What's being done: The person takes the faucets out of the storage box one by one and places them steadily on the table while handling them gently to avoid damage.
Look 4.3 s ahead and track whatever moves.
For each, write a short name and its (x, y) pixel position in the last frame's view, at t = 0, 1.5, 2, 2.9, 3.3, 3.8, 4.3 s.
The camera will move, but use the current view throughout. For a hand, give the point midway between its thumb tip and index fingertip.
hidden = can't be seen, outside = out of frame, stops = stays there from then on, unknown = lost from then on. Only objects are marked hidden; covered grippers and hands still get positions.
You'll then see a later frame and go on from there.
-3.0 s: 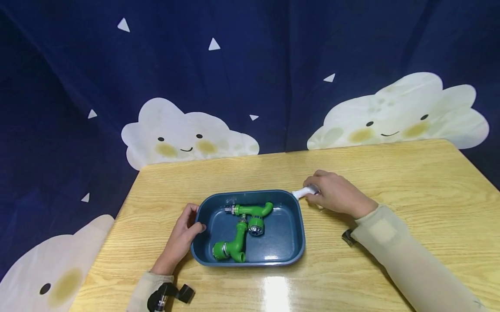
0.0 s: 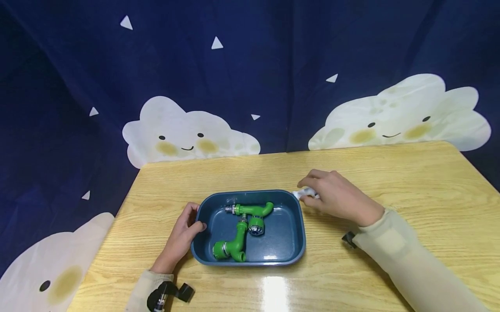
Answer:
right hand: (302, 192) (297, 194) (294, 197) (289, 203) (286, 206) (281, 212) (278, 217)

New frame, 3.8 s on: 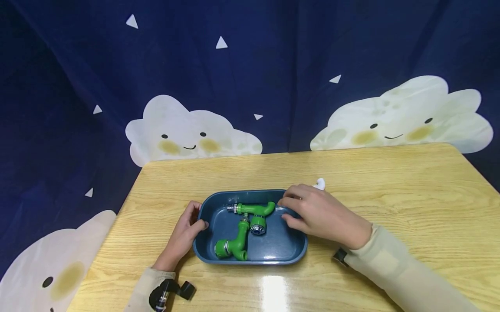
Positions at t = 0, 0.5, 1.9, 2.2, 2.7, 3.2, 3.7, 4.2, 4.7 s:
right hand: (283, 211) (280, 216) (268, 223) (267, 225) (265, 224) (258, 223) (254, 223) (256, 226) (258, 225)

